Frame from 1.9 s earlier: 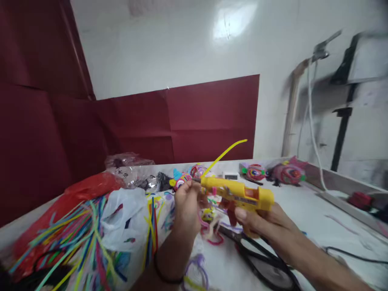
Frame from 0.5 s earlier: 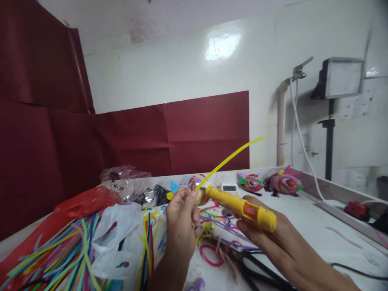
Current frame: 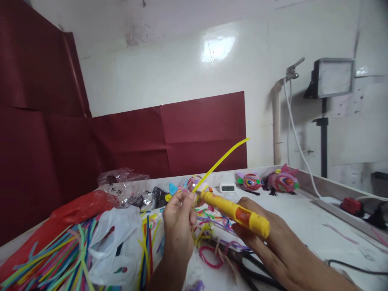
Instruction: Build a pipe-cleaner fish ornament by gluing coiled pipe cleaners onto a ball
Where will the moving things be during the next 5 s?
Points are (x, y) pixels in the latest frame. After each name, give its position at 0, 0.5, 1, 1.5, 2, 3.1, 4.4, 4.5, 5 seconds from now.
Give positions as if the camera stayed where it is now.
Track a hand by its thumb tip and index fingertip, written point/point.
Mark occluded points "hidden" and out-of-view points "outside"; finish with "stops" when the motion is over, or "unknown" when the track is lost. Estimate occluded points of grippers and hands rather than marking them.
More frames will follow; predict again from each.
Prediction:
yellow hot glue gun: (238, 213) (239, 209) (240, 205) (238, 210) (241, 203) (243, 203) (243, 202) (243, 201) (245, 198)
right hand: (241, 226)/(242, 236) (241, 219)/(241, 228) (241, 215)/(241, 221) (244, 218)/(245, 229) (243, 212)/(245, 221) (245, 213)/(245, 221) (247, 212)/(245, 220) (246, 212)/(244, 219) (244, 207)/(241, 212)

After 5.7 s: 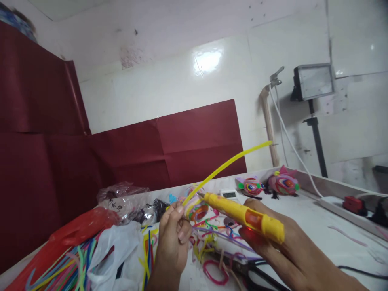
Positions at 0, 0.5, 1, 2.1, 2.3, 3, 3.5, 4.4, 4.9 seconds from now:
yellow hot glue gun: (245, 216) (244, 219) (237, 228) (240, 223) (237, 227) (242, 220) (241, 217) (237, 211) (243, 259)
clear ball with colorful coils: (196, 208) (195, 208) (196, 208) (196, 207) (196, 207) (195, 208) (194, 207) (188, 203) (181, 196)
long yellow pipe cleaner: (223, 167) (227, 170) (229, 173) (227, 171) (228, 171) (227, 171) (223, 168) (203, 155) (171, 134)
left hand: (184, 205)/(179, 214) (188, 207)/(183, 213) (190, 207)/(185, 210) (188, 206)/(183, 213) (189, 207)/(185, 210) (187, 206)/(181, 212) (184, 206)/(179, 213) (174, 204)/(171, 214) (168, 200)/(166, 208)
right hand: (245, 227)/(240, 233) (250, 231)/(244, 237) (249, 242)/(242, 249) (247, 236)/(237, 235) (245, 240)/(236, 241) (249, 234)/(238, 234) (250, 227)/(246, 239) (240, 223)/(242, 224) (255, 276)/(249, 253)

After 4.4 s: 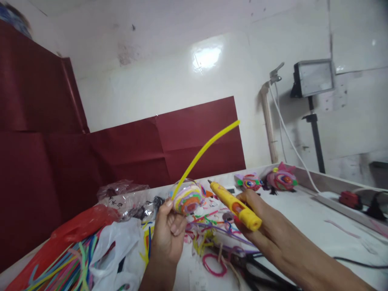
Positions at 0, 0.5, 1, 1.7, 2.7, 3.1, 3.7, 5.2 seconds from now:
yellow hot glue gun: (235, 205) (240, 251) (240, 289) stops
clear ball with colorful coils: (187, 198) (180, 191) (199, 204) (212, 206) (212, 209) (214, 211) (218, 211) (223, 221)
long yellow pipe cleaner: (201, 151) (170, 130) (234, 176) (243, 186) (232, 192) (232, 197) (236, 199) (234, 204)
left hand: (174, 200)/(171, 209) (167, 195)/(165, 203) (191, 204)/(187, 209) (204, 207)/(197, 212) (201, 209)/(196, 212) (201, 212)/(200, 212) (207, 207)/(208, 200) (221, 219)/(216, 212)
right hand: (238, 217)/(240, 217) (252, 267)/(247, 246) (234, 216)/(235, 204) (224, 195)/(227, 195) (225, 197)/(225, 191) (229, 202)/(226, 200) (227, 211)/(232, 204) (225, 221)/(231, 209)

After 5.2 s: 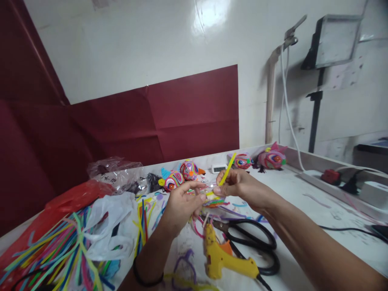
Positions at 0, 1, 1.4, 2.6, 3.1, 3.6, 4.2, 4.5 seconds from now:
yellow hot glue gun: (219, 257) (219, 257) (219, 257) (213, 255) (208, 255) (203, 249) (227, 195) (225, 185)
clear ball with colorful coils: (210, 196) (211, 200) (211, 201) (191, 188) (187, 185) (186, 184) (192, 189) (200, 194)
long yellow pipe cleaner: (222, 180) (222, 182) (222, 181) (193, 162) (186, 159) (187, 157) (199, 157) (214, 153)
left hand: (208, 194)/(204, 187) (208, 201)/(204, 193) (210, 198)/(207, 187) (189, 181)/(185, 176) (183, 179)/(180, 174) (183, 180)/(182, 173) (191, 183)/(192, 173) (201, 186)/(204, 175)
right hand: (212, 196)/(219, 185) (215, 199)/(218, 190) (214, 200)/(218, 189) (234, 283)/(217, 256) (231, 280)/(215, 260) (230, 267)/(221, 244) (253, 199)/(247, 205) (248, 182)/(228, 186)

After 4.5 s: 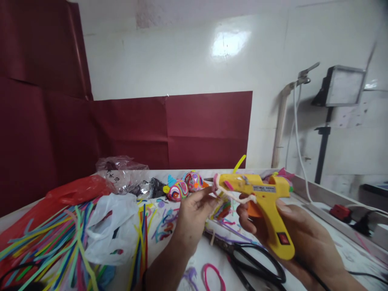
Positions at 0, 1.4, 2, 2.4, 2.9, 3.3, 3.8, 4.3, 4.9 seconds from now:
yellow hot glue gun: (262, 198) (254, 228) (245, 237) (238, 242) (233, 241) (233, 242) (234, 249) (253, 264) (256, 272)
clear ball with colorful coils: (219, 205) (207, 192) (207, 190) (206, 190) (205, 189) (205, 190) (199, 191) (204, 192) (218, 206)
long yellow pipe cleaner: (236, 167) (217, 164) (213, 163) (213, 164) (211, 163) (211, 164) (203, 163) (209, 163) (233, 178)
left hand: (222, 198)/(222, 188) (206, 190)/(204, 179) (205, 190)/(203, 179) (204, 190)/(203, 179) (202, 189)/(201, 178) (202, 189)/(200, 178) (196, 185)/(193, 175) (203, 187)/(199, 176) (220, 199)/(216, 185)
right hand: (275, 200)/(253, 201) (270, 245)/(263, 228) (264, 256)/(253, 235) (259, 265)/(247, 240) (257, 261)/(248, 244) (256, 262)/(244, 237) (259, 269)/(247, 248) (271, 284)/(260, 269) (227, 197)/(234, 199)

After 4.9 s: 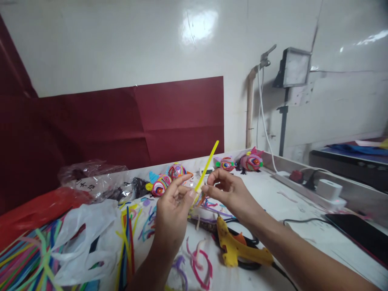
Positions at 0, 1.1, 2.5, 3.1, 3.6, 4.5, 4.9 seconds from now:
clear ball with colorful coils: (194, 196) (193, 196) (193, 195) (195, 194) (196, 196) (204, 203) (205, 204)
long yellow pipe cleaner: (206, 167) (206, 177) (206, 177) (207, 176) (209, 178) (212, 182) (213, 182)
left hand: (194, 190)/(191, 176) (195, 193)/(187, 181) (198, 195)/(184, 180) (196, 195)/(184, 179) (200, 195)/(184, 179) (203, 197)/(191, 182) (204, 200)/(192, 182)
right hand: (201, 186)/(208, 186) (200, 195)/(206, 192) (201, 197)/(205, 196) (203, 185)/(210, 178) (202, 190)/(198, 182) (207, 193)/(206, 189) (208, 192)/(207, 190)

